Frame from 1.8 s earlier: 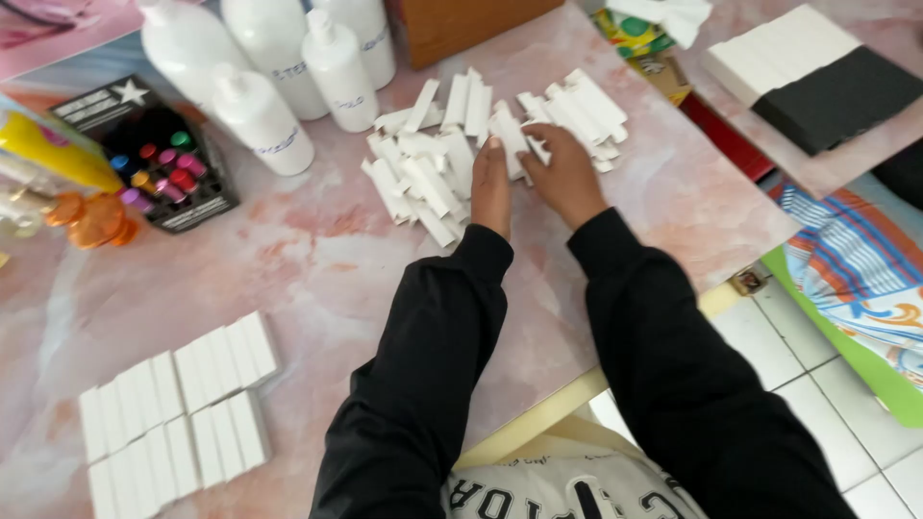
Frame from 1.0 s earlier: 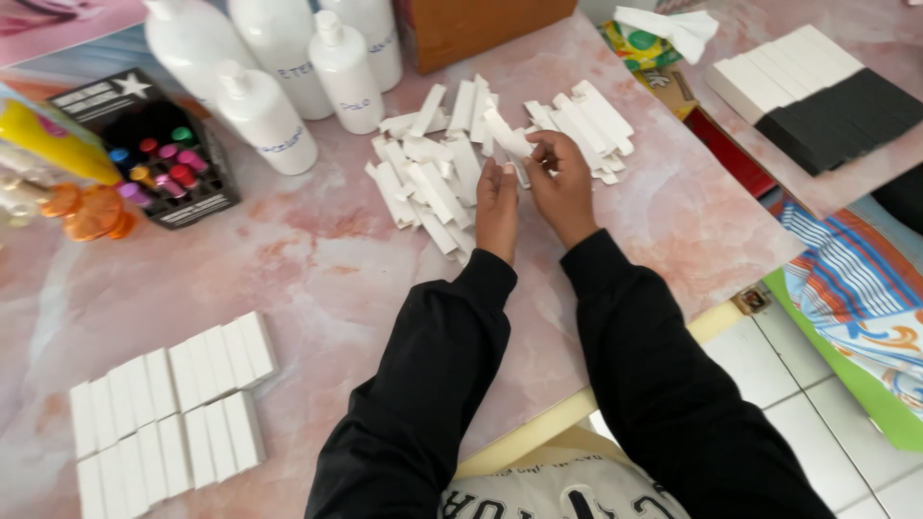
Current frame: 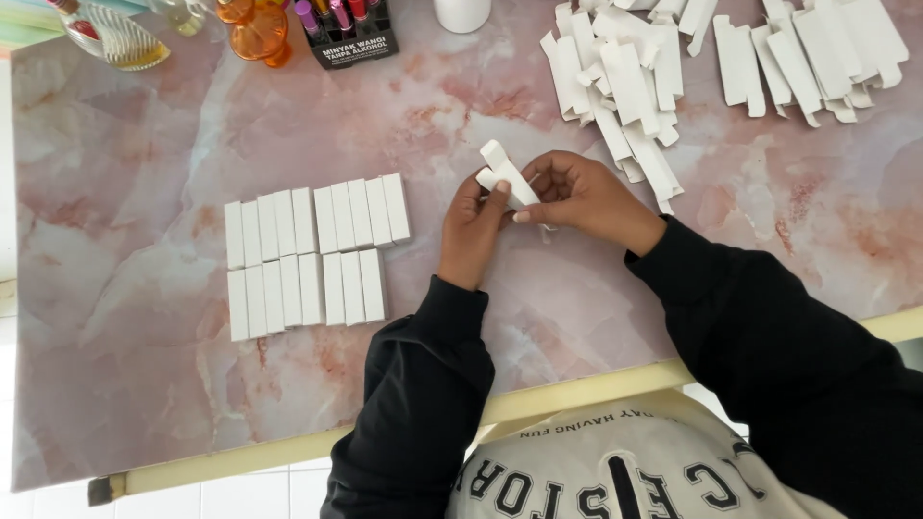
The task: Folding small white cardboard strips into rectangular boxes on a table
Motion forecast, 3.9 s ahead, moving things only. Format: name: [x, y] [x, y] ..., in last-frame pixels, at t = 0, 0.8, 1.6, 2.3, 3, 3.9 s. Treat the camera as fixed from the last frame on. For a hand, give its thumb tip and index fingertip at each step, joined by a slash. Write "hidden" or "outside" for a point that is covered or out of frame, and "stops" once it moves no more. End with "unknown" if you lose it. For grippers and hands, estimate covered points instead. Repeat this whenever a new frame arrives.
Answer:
white cardboard box blank: [512, 180] [514, 177] [524, 189] [516, 179] [526, 186] [541, 171]
left hand: [503, 182]/[500, 164] [505, 179]/[491, 157] [527, 206]/[506, 174] [504, 180]/[497, 175] [507, 185]/[495, 172] [500, 182]/[485, 163]
right hand: [520, 217]/[522, 180] [530, 198]/[531, 160] [557, 190]/[549, 177] [545, 184]/[543, 172] [555, 182]/[559, 165] [578, 142]/[576, 133]

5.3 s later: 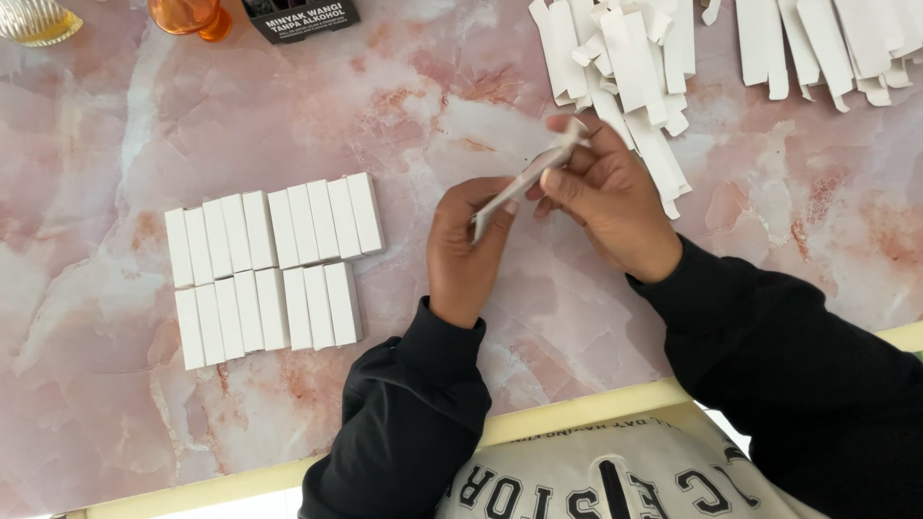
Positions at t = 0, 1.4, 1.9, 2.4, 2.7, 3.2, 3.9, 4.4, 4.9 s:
white cardboard box blank: [528, 176] [563, 210] [507, 200] [525, 185] [525, 186] [528, 190] [531, 177] [526, 183] [538, 173]
left hand: [509, 204]/[510, 187] [564, 238]/[557, 220] [487, 194]/[479, 177] [478, 194]/[486, 176] [481, 200]/[488, 180] [486, 202]/[479, 174] [491, 198]/[477, 180] [489, 201]/[479, 188] [502, 215]/[488, 176]
right hand: [546, 177]/[548, 128] [559, 170]/[559, 171] [535, 198]/[533, 178] [558, 169]/[556, 144] [570, 158]/[561, 140] [545, 167]/[542, 143] [557, 158]/[573, 120] [557, 167]/[580, 139] [559, 156]/[586, 122]

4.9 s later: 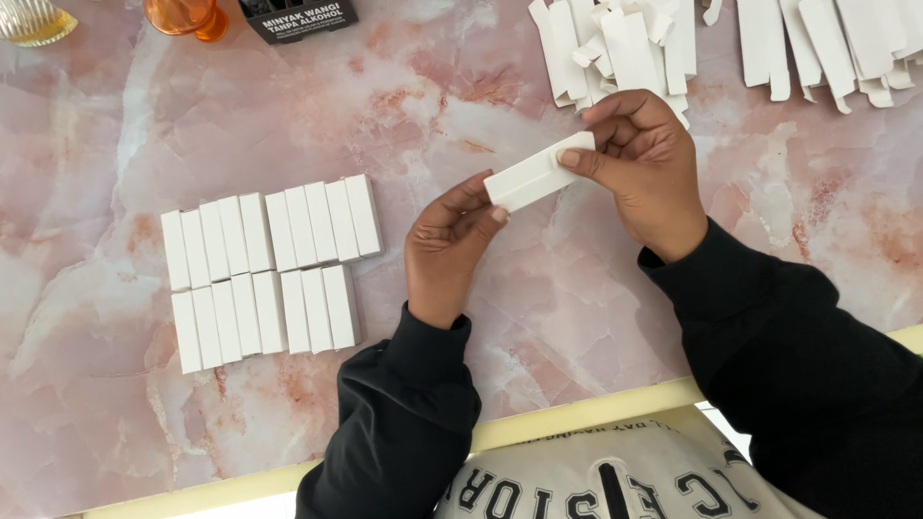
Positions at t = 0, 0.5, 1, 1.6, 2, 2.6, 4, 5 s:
white cardboard box blank: [539, 173] [513, 185] [517, 176] [541, 170] [534, 166] [515, 187] [509, 172] [505, 160]
left hand: [503, 215]/[489, 176] [475, 198]/[458, 171] [475, 198]/[458, 172] [508, 215]/[491, 189] [490, 205]/[482, 185] [466, 196]/[464, 183] [487, 183]/[472, 149] [494, 200]/[493, 170]
right hand: [561, 156]/[589, 122] [570, 183]/[561, 149] [587, 174]/[567, 168] [569, 154]/[576, 138] [567, 153]/[573, 114] [546, 179]/[552, 160] [532, 179]/[537, 151] [528, 152]/[527, 120]

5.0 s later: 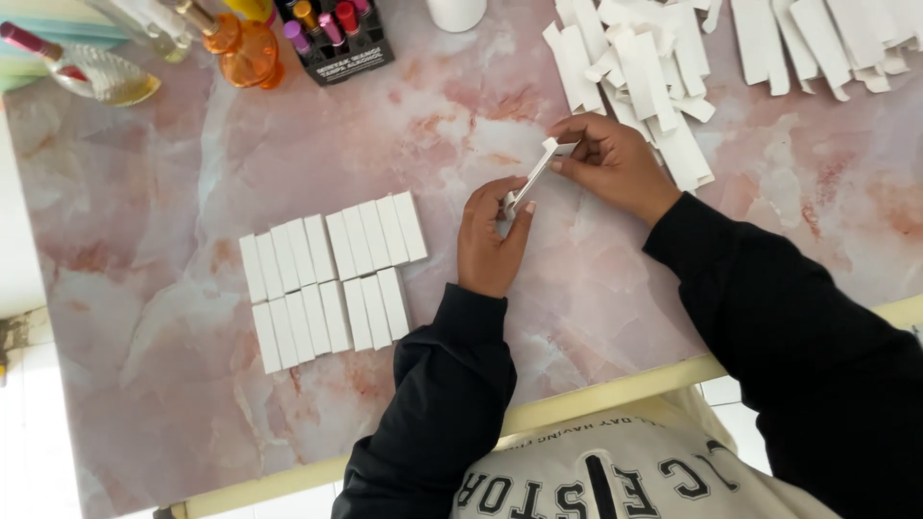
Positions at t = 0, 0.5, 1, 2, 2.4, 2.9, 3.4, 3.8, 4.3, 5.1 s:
white cardboard box blank: [534, 173] [529, 180] [530, 181] [514, 184] [520, 188] [515, 174] [550, 179] [557, 171] [547, 177] [554, 215]
left hand: [527, 207]/[524, 183] [526, 203]/[524, 180] [514, 208]/[482, 180] [514, 177]/[498, 168] [527, 184]/[513, 179] [515, 177]/[510, 151] [514, 184]/[503, 162] [518, 186]/[508, 169] [514, 184]/[492, 160] [534, 180]/[523, 173]
right hand: [553, 164]/[550, 137] [553, 169]/[549, 144] [569, 188]/[568, 189] [538, 188]/[542, 173] [542, 199]/[544, 184] [537, 219]/[531, 183] [570, 176]/[565, 157] [581, 161]/[584, 144] [589, 188]/[574, 113] [562, 216]/[553, 194]

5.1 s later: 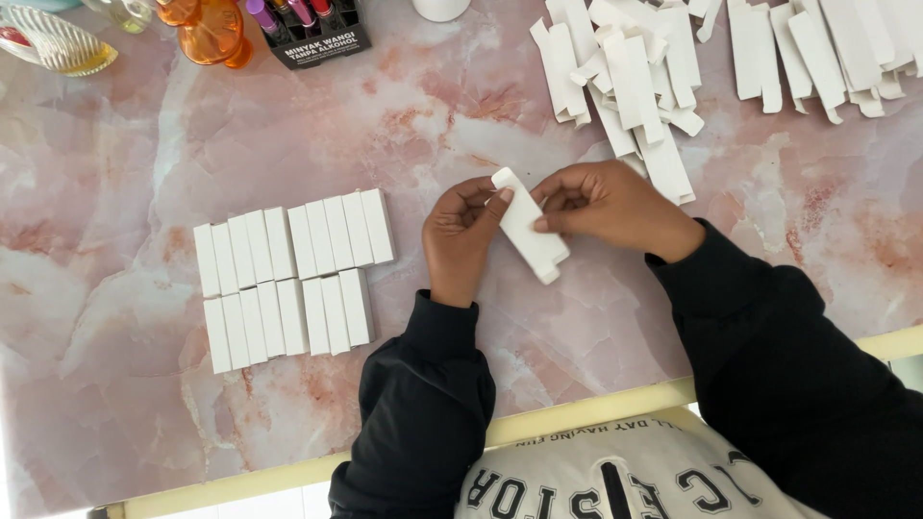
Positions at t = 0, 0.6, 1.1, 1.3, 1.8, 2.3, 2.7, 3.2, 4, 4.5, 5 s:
white cardboard box blank: [529, 226] [545, 199] [548, 208] [526, 194] [529, 160] [528, 164] [530, 179] [534, 173] [546, 175] [550, 195] [544, 193]
left hand: [509, 187]/[500, 178] [554, 218]/[543, 198] [560, 223]/[540, 196] [496, 190]/[491, 178] [479, 181]/[481, 174] [470, 180]/[462, 172] [479, 182]/[464, 163] [498, 190]/[489, 175] [517, 197]/[501, 171] [538, 214]/[538, 174] [543, 207]/[534, 188]
right hand: [537, 228]/[529, 203] [547, 173]/[552, 183] [542, 181]/[549, 185] [536, 185]/[547, 174] [562, 143]/[563, 136] [563, 148]/[566, 128] [554, 191]/[554, 178] [561, 161]/[568, 141] [557, 166]/[556, 122] [554, 191]/[553, 125] [542, 184]/[556, 169]

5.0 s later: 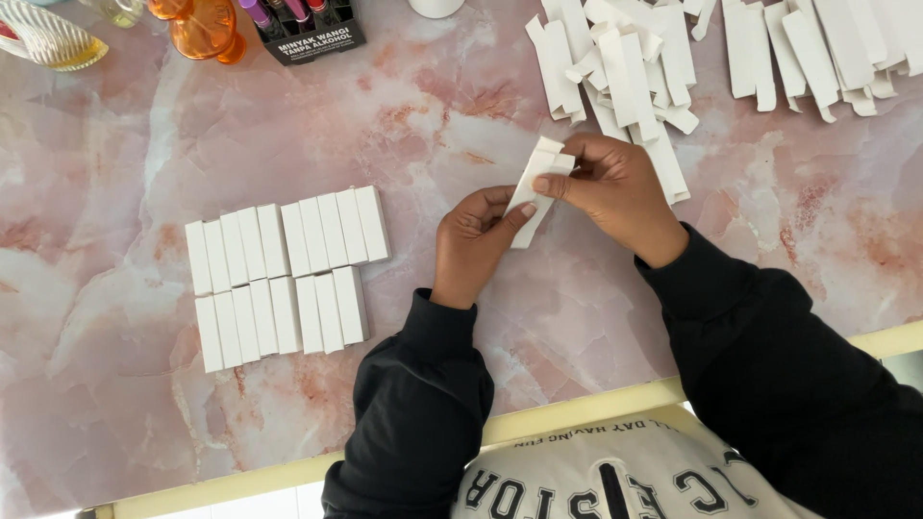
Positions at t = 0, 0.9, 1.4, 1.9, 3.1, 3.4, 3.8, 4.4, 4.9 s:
white cardboard box blank: [538, 190] [575, 189] [578, 175] [574, 172] [537, 184] [539, 187] [540, 185] [552, 179] [509, 201]
left hand: [537, 205]/[528, 186] [551, 231]/[552, 206] [537, 222]/[538, 198] [533, 218]/[534, 189] [530, 216]/[538, 197] [531, 220]/[547, 202] [537, 209]/[531, 208] [551, 218]/[540, 198] [490, 200]/[521, 172]
right hand: [536, 182]/[549, 167] [571, 147]/[569, 151] [605, 105]/[598, 119] [614, 95]/[588, 119] [539, 174]/[539, 141] [545, 175]/[544, 145] [539, 189]/[541, 171] [561, 154]/[576, 145] [531, 239]/[527, 218]

